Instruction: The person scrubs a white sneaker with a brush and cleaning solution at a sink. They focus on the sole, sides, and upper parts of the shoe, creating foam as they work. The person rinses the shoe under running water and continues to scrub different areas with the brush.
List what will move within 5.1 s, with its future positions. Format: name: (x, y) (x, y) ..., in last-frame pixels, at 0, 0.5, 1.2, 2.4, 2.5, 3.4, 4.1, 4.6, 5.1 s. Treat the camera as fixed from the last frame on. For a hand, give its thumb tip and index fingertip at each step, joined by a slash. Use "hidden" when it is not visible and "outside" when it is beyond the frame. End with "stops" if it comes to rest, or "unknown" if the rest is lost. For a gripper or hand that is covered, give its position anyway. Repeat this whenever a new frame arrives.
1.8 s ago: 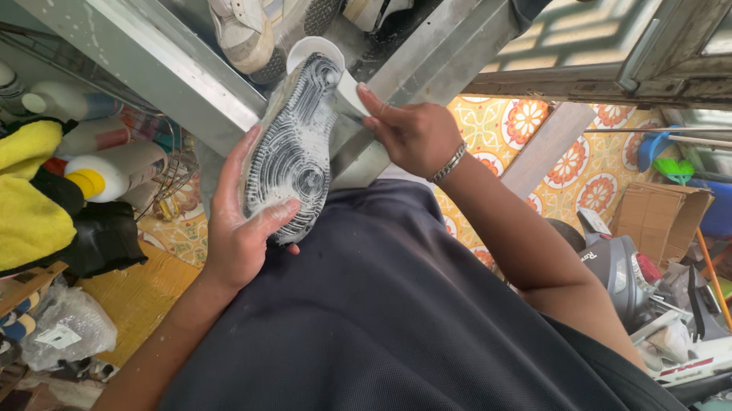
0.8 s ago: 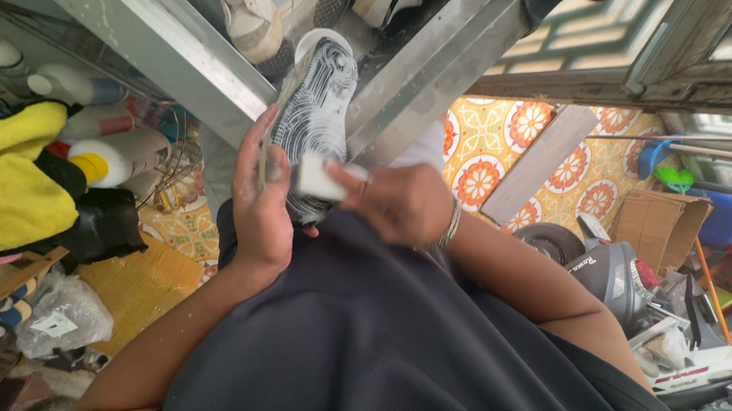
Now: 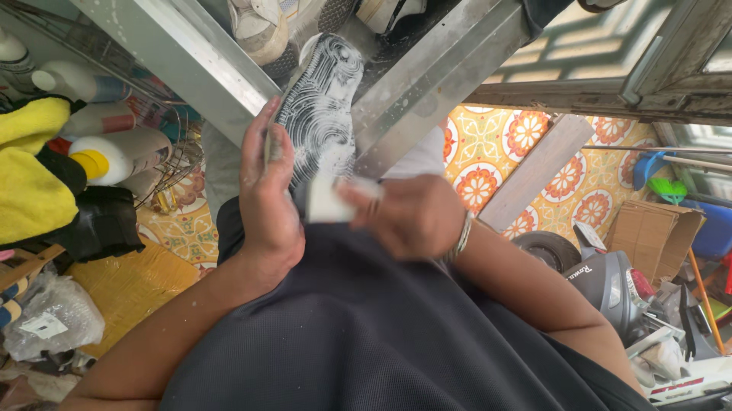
white sneaker with black swoosh: (320, 120) (317, 129) (308, 129) (313, 107) (322, 102) (337, 95) (329, 99) (332, 94) (327, 91)
white rectangular scrub brush: (332, 199) (335, 147) (306, 176) (395, 70) (389, 101) (374, 111) (368, 112) (373, 111) (360, 151)
left hand: (273, 132)/(279, 98) (230, 127)/(287, 99) (269, 146)/(283, 100) (298, 177)/(284, 113) (308, 174)/(302, 108) (314, 167)/(319, 110) (316, 171)/(317, 110) (324, 180)/(323, 108) (339, 178)/(330, 103)
right hand: (374, 199)/(353, 166) (354, 186)/(334, 150) (343, 155)/(323, 136) (409, 102)/(399, 61) (412, 121)/(398, 88) (391, 132)/(387, 100) (384, 147)/(376, 111) (384, 150)/(376, 112) (382, 172)/(373, 134)

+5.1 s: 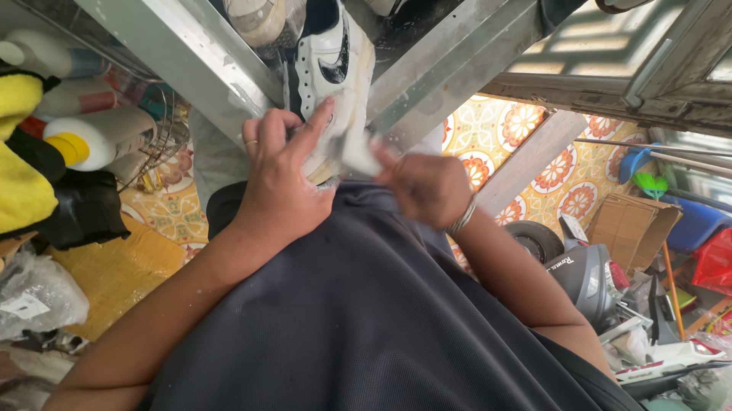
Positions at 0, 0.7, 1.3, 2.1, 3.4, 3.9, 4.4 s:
white sneaker with black swoosh: (327, 87) (330, 88) (328, 89) (342, 101) (314, 118) (269, 127) (271, 131)
white rectangular scrub brush: (359, 152) (373, 135) (371, 131) (387, 109) (407, 121) (380, 130) (408, 120)
left hand: (336, 179)/(330, 101) (346, 182)/(328, 100) (340, 185)/(321, 100) (321, 186)/(319, 106) (309, 151)/(329, 65) (367, 135)/(371, 48) (367, 148)/(372, 54)
right hand: (381, 174)/(374, 136) (387, 175)/(376, 141) (391, 166)/(380, 149) (408, 141)/(408, 125) (418, 148)/(426, 109) (404, 152)/(401, 122) (411, 143)/(408, 113)

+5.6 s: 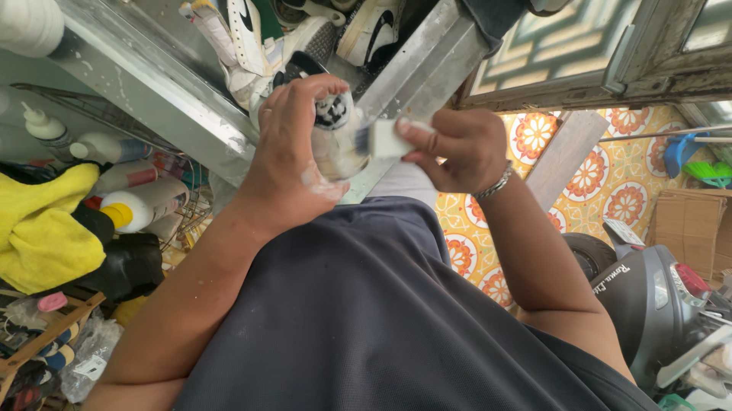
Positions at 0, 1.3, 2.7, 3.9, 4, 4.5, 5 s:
white sneaker with black swoosh: (326, 131) (196, 134) (241, 191) (244, 186) (240, 190) (231, 193) (231, 185)
white rectangular scrub brush: (389, 138) (244, 145) (284, 138) (279, 159) (306, 106) (288, 149) (301, 106)
left hand: (351, 175)/(344, 87) (235, 194)/(171, 180) (243, 269)/(201, 237) (240, 264)/(196, 229) (239, 266)/(193, 230) (238, 264)/(184, 226) (248, 266)/(190, 222)
right hand: (392, 165)/(384, 131) (273, 177)/(249, 144) (311, 161)/(296, 132) (322, 167)/(305, 142) (325, 135)/(313, 111) (326, 154)/(303, 127) (327, 137)/(305, 101)

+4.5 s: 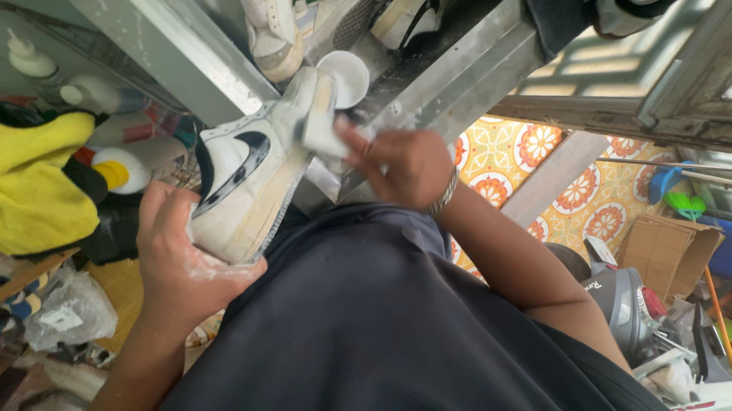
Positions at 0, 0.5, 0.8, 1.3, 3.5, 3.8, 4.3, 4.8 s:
white sneaker with black swoosh: (258, 171) (262, 164) (263, 165) (248, 115) (245, 106) (244, 104) (242, 117) (246, 105)
white rectangular scrub brush: (324, 134) (346, 90) (343, 93) outside hidden hidden hidden hidden
white sneaker with velcro straps: hidden hidden hidden hidden hidden outside (230, 20) (230, 20)
left hand: (255, 248)/(207, 201) (267, 251)/(216, 198) (268, 252)/(218, 202) (217, 197)/(222, 194) (218, 125)/(232, 111) (217, 120)/(231, 106) (215, 130)/(229, 117) (225, 118)/(243, 108)
right hand: (361, 145)/(345, 112) (365, 127)/(354, 86) (365, 133)/(348, 94) (397, 18)/outside unknown

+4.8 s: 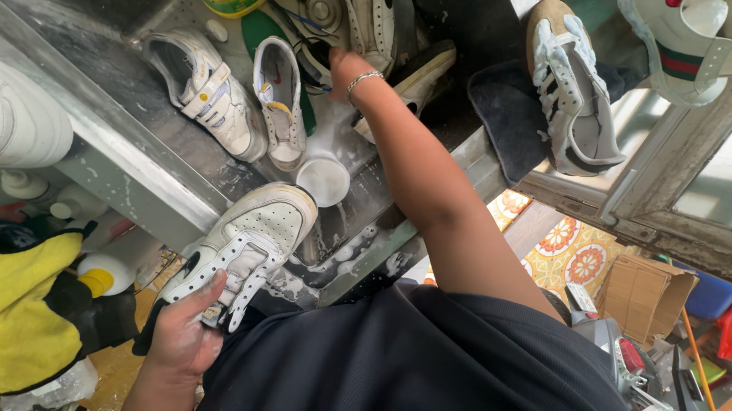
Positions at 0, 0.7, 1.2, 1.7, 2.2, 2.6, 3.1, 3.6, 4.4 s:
white sneaker with black swoosh: (238, 253) (231, 258) (231, 257) (233, 270) (244, 310) (266, 299) (265, 289) stops
round-headed brush with dark bristles: hidden hidden (300, 49) (326, 190) (344, 177) (344, 273) (306, 308) (327, 273) (331, 267)
left hand: (218, 278)/(235, 253) (211, 280)/(234, 252) (209, 279)/(234, 249) (186, 291)/(225, 252) (298, 355)/(299, 287) (341, 349)/(324, 278) (343, 347)/(332, 277) (343, 341)/(324, 269) (346, 339)/(321, 270)
right hand: (332, 89)/(336, 58) (321, 61)/(330, 41) (334, 72)/(333, 55) (328, 176)/(334, 169) (382, 204)/(354, 180) (357, 291)/(359, 280) (340, 306)/(340, 299) (344, 292)/(346, 281) (339, 294)/(338, 284)

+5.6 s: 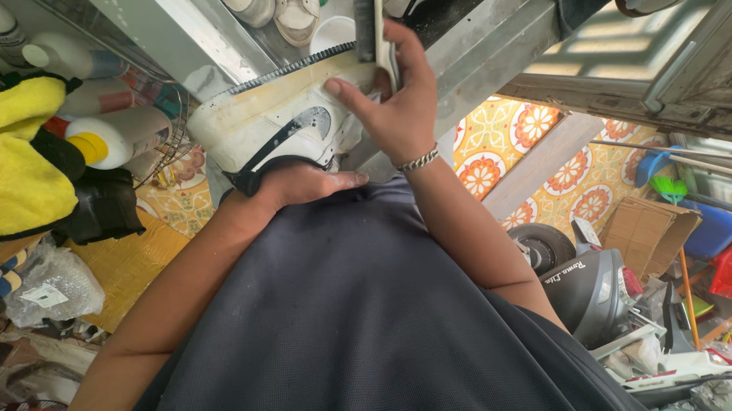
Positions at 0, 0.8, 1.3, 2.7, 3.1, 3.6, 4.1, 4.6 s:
white sneaker with black swoosh: (280, 116) (291, 111) (294, 111) (292, 112) (292, 111) (318, 135) (308, 128) (257, 96)
round-headed brush with dark bristles: (371, 34) (316, 122) (340, 80) (349, 99) (330, 131) (352, 136) (312, 163) hidden
left hand: (364, 180)/(342, 107) (365, 176)/(357, 150) (368, 173)/(348, 142) (366, 185)/(353, 141) (359, 203)/(360, 153) (217, 175)/(327, 111) (207, 152)/(313, 97) (209, 119)/(247, 71)
right hand: (336, 87)/(374, 31) (348, 135)/(354, 126) (349, 106)/(347, 85) (351, 122)/(364, 100) (351, 148)/(363, 127) (358, 158)/(372, 144) (341, 169)/(351, 151) (363, 64)/(359, 57)

